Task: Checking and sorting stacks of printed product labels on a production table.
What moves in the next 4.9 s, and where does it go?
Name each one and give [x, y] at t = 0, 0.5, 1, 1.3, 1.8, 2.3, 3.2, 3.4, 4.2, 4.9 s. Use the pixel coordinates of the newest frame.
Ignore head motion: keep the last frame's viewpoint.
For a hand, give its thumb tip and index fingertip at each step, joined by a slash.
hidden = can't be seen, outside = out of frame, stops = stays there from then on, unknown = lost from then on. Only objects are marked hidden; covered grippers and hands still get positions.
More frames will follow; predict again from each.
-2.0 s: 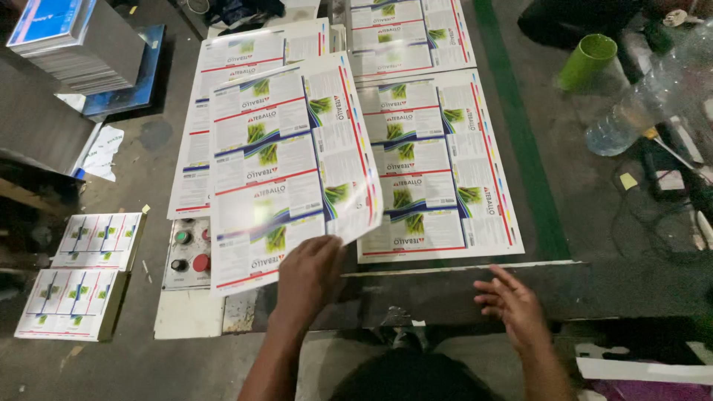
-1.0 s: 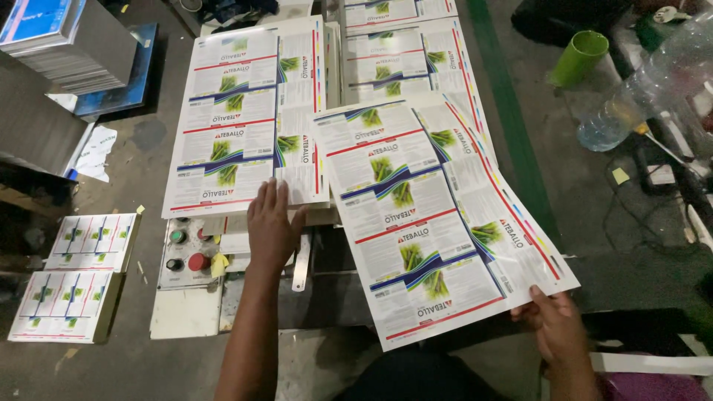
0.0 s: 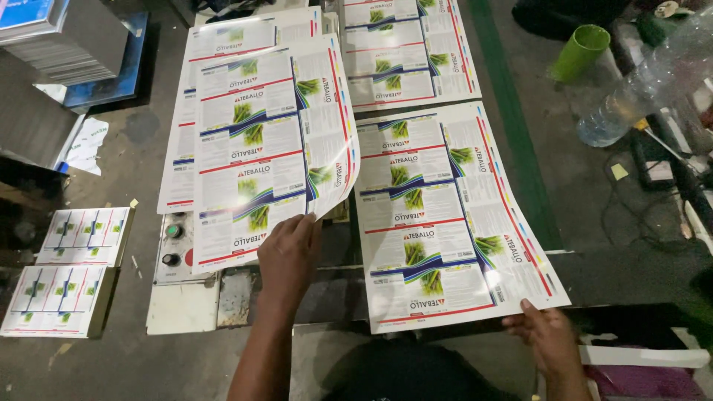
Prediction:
printed label sheet: [448, 214] [430, 176] [401, 14] [401, 14] [401, 14] [401, 14] [401, 14] [401, 14] [401, 14] hidden
printed label sheet: [273, 150] [271, 161] [320, 203] [352, 207] [437, 218] [461, 214] [432, 179] [402, 31] stops
printed label sheet: [228, 47] [228, 47] [228, 47] [228, 47] [228, 47] [251, 114] [278, 159] [285, 167] [392, 215] [460, 214]
printed label sheet: hidden hidden hidden hidden hidden hidden [227, 51] [227, 51] [227, 51] [245, 119]
left hand: [317, 224]/[312, 217] [320, 225]/[315, 217] [407, 272]/[400, 261] [414, 279]/[406, 254] [312, 203]/[287, 175] [293, 203]/[290, 189] [331, 226]/[327, 218] [340, 241]/[336, 228] [346, 228]/[334, 206] [282, 211]/[281, 194]
right hand: [525, 300]/[517, 302] [495, 252]/[490, 250] [439, 284]/[429, 265] [456, 269]/[448, 263] [535, 288]/[533, 279] [546, 301]/[544, 293] [493, 256]/[488, 250] [495, 272]/[495, 261] [492, 275]/[487, 266] [537, 299]/[537, 289]

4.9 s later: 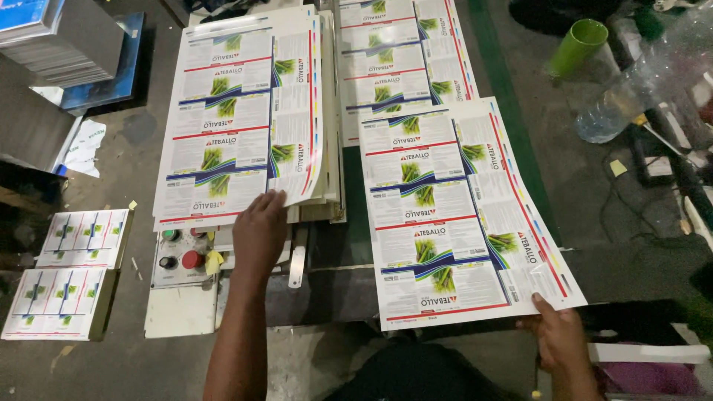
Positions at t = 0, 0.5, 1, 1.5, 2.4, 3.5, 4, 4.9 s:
printed label sheet: [459, 212] [443, 214] [427, 173] [377, 38] stops
printed label sheet: [243, 117] [265, 155] [271, 161] [337, 201] [439, 206] [427, 188] [369, 53] [369, 53]
printed label sheet: hidden [220, 50] [220, 50] [220, 50] [231, 119] [268, 158] [292, 196] [419, 211]
left hand: [281, 210]/[280, 193] [311, 233]/[309, 217] [319, 235]/[317, 221] [428, 286]/[420, 269] [299, 213]/[288, 195] [325, 238]/[321, 233] [392, 274]/[388, 266] [301, 206]/[275, 184]
right hand: [536, 296]/[536, 286] [516, 298]/[515, 288] [491, 253]/[488, 248] [441, 286]/[431, 270] [538, 292]/[545, 270] [501, 271]/[494, 264] [465, 278]/[458, 263] [539, 294]/[529, 288]

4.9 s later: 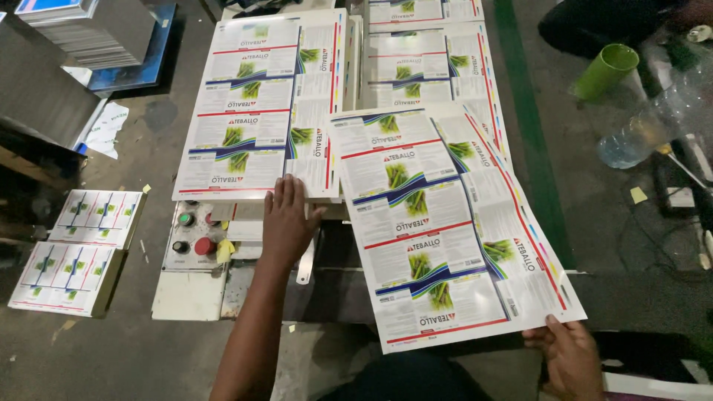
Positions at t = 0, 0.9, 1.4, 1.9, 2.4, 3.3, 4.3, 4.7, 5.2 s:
printed label sheet: [446, 223] [464, 219] [445, 194] [442, 33] stops
printed label sheet: [267, 102] [291, 143] [290, 153] [323, 191] [395, 212] [468, 213] [438, 58] stops
printed label sheet: hidden [244, 49] [244, 49] [244, 49] [244, 49] [265, 96] [308, 155] [368, 198] [413, 212]
left hand: [319, 204]/[296, 180] [328, 228]/[327, 220] [336, 232]/[333, 224] [421, 276]/[409, 272] [349, 219]/[342, 203] [299, 184]/[296, 182] [339, 236]/[337, 227] [432, 288]/[428, 278] [334, 208]/[328, 194]
right hand: [552, 317]/[541, 309] [545, 326]/[537, 320] [519, 282]/[515, 276] [458, 283]/[450, 268] [516, 284]/[506, 279] [566, 315]/[560, 307] [518, 280]/[522, 267] [451, 292]/[440, 284] [518, 293]/[509, 288]

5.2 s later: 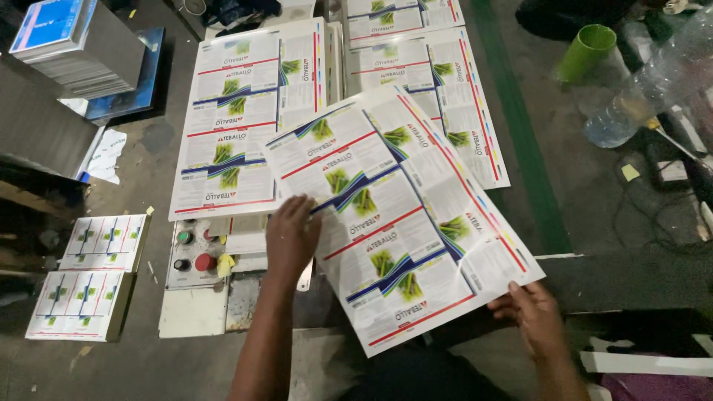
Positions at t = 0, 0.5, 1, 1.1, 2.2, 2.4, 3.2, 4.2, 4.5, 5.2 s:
printed label sheet: [396, 214] [456, 215] [449, 218] [446, 217] [382, 56] stops
printed label sheet: [254, 114] [253, 121] [271, 148] [270, 155] [326, 197] [348, 208] [455, 208] [432, 203] [406, 110] [406, 110]
printed label sheet: hidden hidden [224, 57] [224, 57] [224, 57] [224, 57] [246, 124] [269, 166] [269, 169] [352, 215]
left hand: [321, 217]/[314, 204] [296, 217]/[284, 198] [308, 228]/[304, 218] [310, 230]/[306, 224] [399, 277]/[393, 265] [428, 302]/[421, 276] [309, 222]/[286, 195] [321, 238]/[320, 229] [322, 241]/[318, 231] [413, 281]/[405, 253]
right hand: [513, 283]/[504, 279] [560, 303]/[552, 296] [554, 309]/[547, 303] [549, 308]/[542, 303] [441, 290]/[431, 275] [441, 278]/[436, 267] [535, 297]/[533, 289] [508, 292]/[508, 286] [504, 266]/[499, 261] [463, 275]/[459, 263]

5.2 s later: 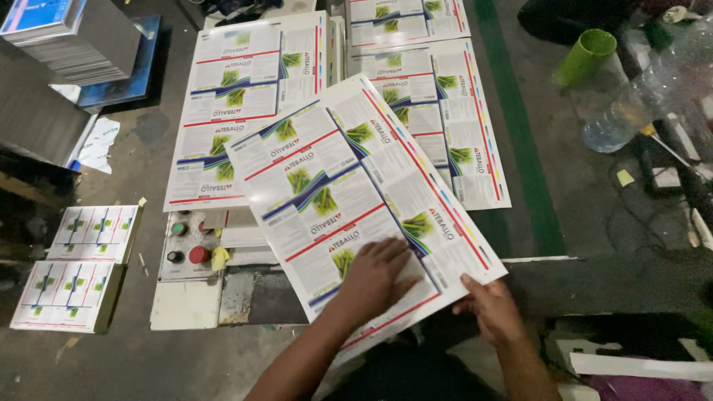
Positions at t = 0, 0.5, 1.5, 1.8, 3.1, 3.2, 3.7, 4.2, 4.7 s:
printed label sheet: [359, 212] [442, 228] [454, 218] [448, 192] [403, 64] stops
printed label sheet: [247, 102] [247, 102] [292, 157] [293, 161] [429, 218] [441, 221] [462, 224] [450, 216] [414, 72]
printed label sheet: hidden hidden [256, 52] [256, 52] [256, 52] [256, 52] [264, 116] [285, 151] [292, 159]
left hand: [416, 281]/[409, 253] [326, 224]/[296, 192] [332, 230]/[329, 224] [333, 235]/[330, 228] [310, 204]/[291, 179] [315, 211]/[288, 180] [286, 191]/[285, 181] [321, 233]/[320, 219] [337, 235]/[333, 224]
right hand: [464, 278]/[461, 265] [536, 299]/[538, 275] [533, 312]/[532, 305] [503, 276]/[499, 271] [544, 293]/[537, 286] [553, 298]/[546, 287] [561, 310]/[559, 302] [536, 311]/[536, 303] [516, 278]/[513, 268]

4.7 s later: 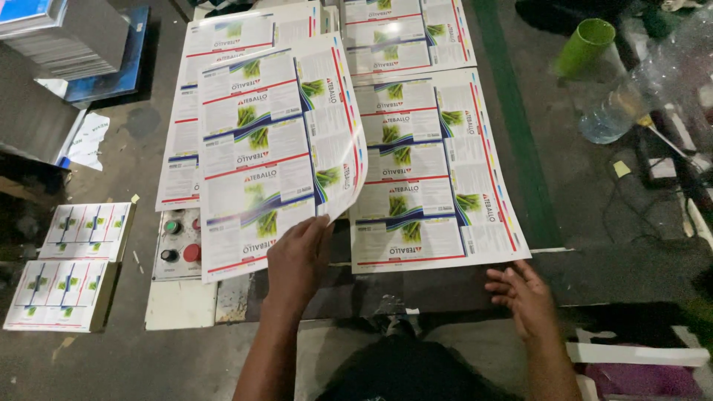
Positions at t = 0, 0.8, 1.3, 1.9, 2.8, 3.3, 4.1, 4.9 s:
printed label sheet: [278, 154] [380, 211] [456, 207] [455, 213] [406, 51] stops
printed label sheet: [228, 42] [228, 42] [240, 111] [262, 131] [281, 161] [351, 190] [459, 202] [445, 212]
printed label sheet: hidden hidden hidden [221, 39] [221, 39] [221, 39] [248, 106] [270, 144]
left hand: [329, 231]/[324, 219] [362, 235]/[355, 211] [306, 213]/[283, 187] [310, 212]/[309, 200] [345, 243]/[339, 233] [416, 290]/[410, 259] [304, 217]/[285, 191] [317, 225]/[314, 217]
right hand: [511, 268]/[507, 258] [490, 275]/[484, 265] [548, 290]/[547, 280] [545, 298]/[542, 292] [500, 274]/[501, 262] [444, 275]/[435, 269] [551, 298]/[544, 292] [529, 301]/[525, 293]

